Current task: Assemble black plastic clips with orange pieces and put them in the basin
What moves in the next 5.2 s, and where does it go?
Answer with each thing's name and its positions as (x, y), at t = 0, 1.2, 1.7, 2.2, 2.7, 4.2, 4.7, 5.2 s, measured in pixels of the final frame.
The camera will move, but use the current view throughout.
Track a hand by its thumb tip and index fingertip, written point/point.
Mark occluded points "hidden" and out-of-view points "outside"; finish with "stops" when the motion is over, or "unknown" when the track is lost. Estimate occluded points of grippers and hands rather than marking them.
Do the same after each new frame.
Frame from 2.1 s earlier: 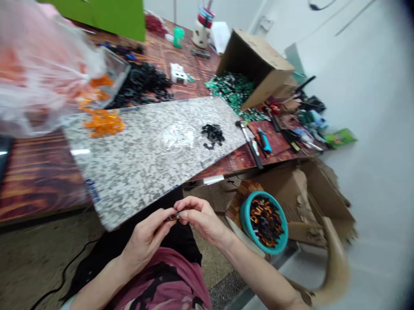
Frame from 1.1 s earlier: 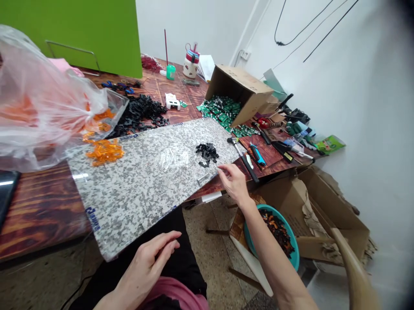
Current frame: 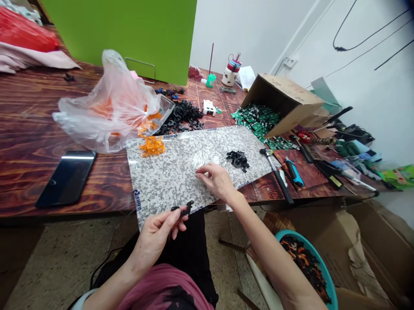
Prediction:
black plastic clip: (184, 208) (175, 203) (179, 205) (179, 207) (180, 209) (176, 234) (178, 228) (178, 224)
left hand: (180, 211)/(187, 222) (169, 210)/(174, 226) (175, 212)/(178, 227) (175, 212)/(182, 224) (176, 214)/(181, 229) (175, 237)/(171, 260) (174, 226)/(177, 240) (174, 223)/(179, 232)
right hand: (198, 175)/(197, 175) (178, 215)/(175, 220) (178, 216)/(176, 224) (177, 220)/(176, 226) (179, 222)/(177, 229) (182, 241)/(184, 238) (181, 237)/(183, 226) (185, 231)/(183, 224)

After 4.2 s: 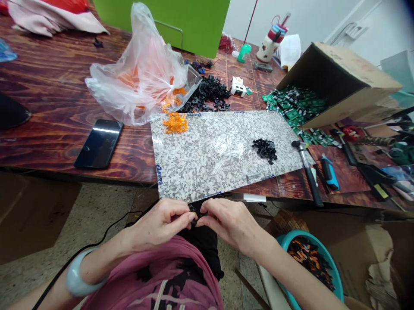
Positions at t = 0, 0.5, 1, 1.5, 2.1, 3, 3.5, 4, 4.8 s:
black plastic clip: (195, 213) (198, 207) (198, 204) (205, 192) (202, 196) (168, 171) (175, 168) (176, 172) (182, 179)
orange plastic piece: hidden hidden hidden hidden hidden hidden (189, 166) (192, 169) (185, 183)
left hand: (194, 215)/(189, 235) (193, 205)/(196, 218) (194, 202)/(198, 211) (200, 199)/(206, 201) (199, 205)/(198, 219) (161, 175)/(172, 182) (170, 172)/(178, 176) (173, 177)/(181, 179) (180, 184)/(187, 191)
right hand: (200, 220)/(201, 218) (200, 216)/(202, 206) (205, 212)/(202, 205) (198, 212)/(203, 207) (206, 197)/(205, 201) (180, 121)/(179, 123) (193, 162)/(197, 175) (198, 163)/(199, 167) (197, 183)/(192, 182)

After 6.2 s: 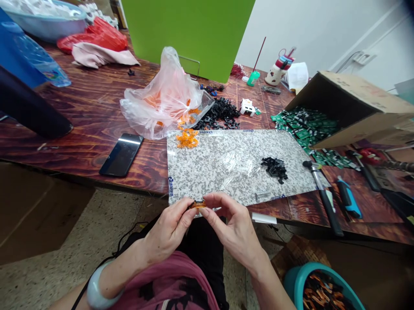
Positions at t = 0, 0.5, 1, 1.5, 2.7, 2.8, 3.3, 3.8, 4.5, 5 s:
black plastic clip: (198, 202) (198, 206) (197, 208) (201, 209) (197, 229) (197, 231) (193, 227) (194, 222) stops
orange plastic piece: (198, 207) (198, 210) (197, 212) (201, 212) (197, 226) (196, 227) (193, 224) (195, 221) (190, 219) (193, 221)
small hammer with black grip: (323, 196) (323, 196) (323, 196) (323, 196) (323, 183) (324, 186) (310, 181) (216, 241) (239, 241) (275, 208)
right hand: (203, 210)/(202, 202) (203, 211)/(198, 206) (204, 213)/(199, 209) (202, 218)/(201, 204) (317, 179)/(318, 181) (319, 186)/(323, 190) (302, 192)/(302, 198) (228, 257)/(222, 250) (244, 260)/(235, 248) (277, 222)/(273, 218)

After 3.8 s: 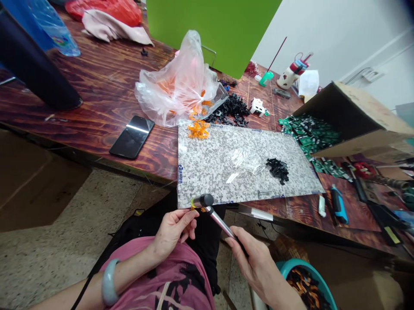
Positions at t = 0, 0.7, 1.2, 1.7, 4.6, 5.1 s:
black plastic clip: (201, 209) (197, 208) (200, 210) (211, 215) hidden hidden
orange plastic piece: (201, 208) (197, 206) (200, 208) (213, 217) hidden hidden
small hammer with black grip: (224, 226) (249, 228) (281, 203) (323, 191) (320, 195) (320, 195)
left hand: (197, 212)/(199, 218) (197, 212)/(199, 218) (200, 216)/(201, 220) (208, 222)/(214, 217) unknown
right hand: (232, 242)/(226, 236) (249, 245)/(242, 234) (279, 216)/(275, 213) (320, 191)/(323, 193) (335, 261)/(338, 262) (279, 156)/(279, 155)

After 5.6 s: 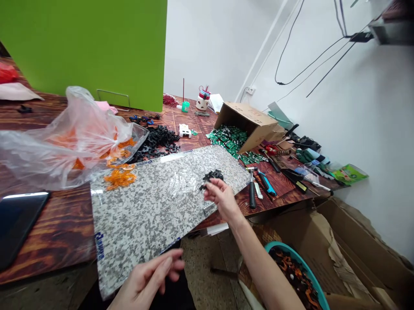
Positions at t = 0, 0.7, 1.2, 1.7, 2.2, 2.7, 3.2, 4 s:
black plastic clip: (204, 186) (152, 237) (145, 243) (143, 241) (148, 243) (149, 244) stops
small silvery pin: hidden hidden hidden hidden (146, 251) (148, 254) (144, 261) hidden
left hand: (172, 254)/(180, 241) (147, 242)/(155, 237) (142, 244)/(151, 243) (138, 244)/(150, 240) (142, 245)/(155, 236) (143, 248)/(156, 238) (147, 249)/(156, 244) (146, 251)/(156, 247)
right hand: (207, 183)/(206, 183) (180, 213)/(176, 213) (179, 208)/(180, 209) (173, 228)/(173, 232) (155, 258)/(154, 266) (156, 260)/(156, 271) (150, 264)/(150, 267) (151, 261)/(149, 266)

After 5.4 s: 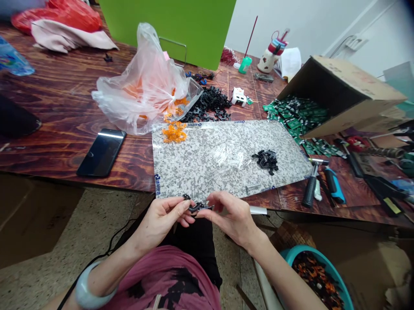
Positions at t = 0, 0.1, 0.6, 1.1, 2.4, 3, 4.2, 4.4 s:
black plastic clip: (195, 206) (195, 206) (193, 203) (192, 200) (190, 198) (194, 210) (189, 187) (188, 188)
left hand: (194, 204)/(199, 208) (194, 203)/(198, 207) (194, 203)/(199, 203) (192, 198)/(198, 198) (189, 200)/(194, 207) (194, 215)/(189, 234) (189, 192)/(197, 201) (187, 193)/(194, 201)
right hand: (199, 216)/(207, 206) (199, 215)/(205, 205) (200, 209)/(199, 203) (199, 207)/(196, 196) (193, 210)/(193, 212) (196, 216)/(205, 216) (185, 206)/(192, 203) (195, 194)/(196, 192)

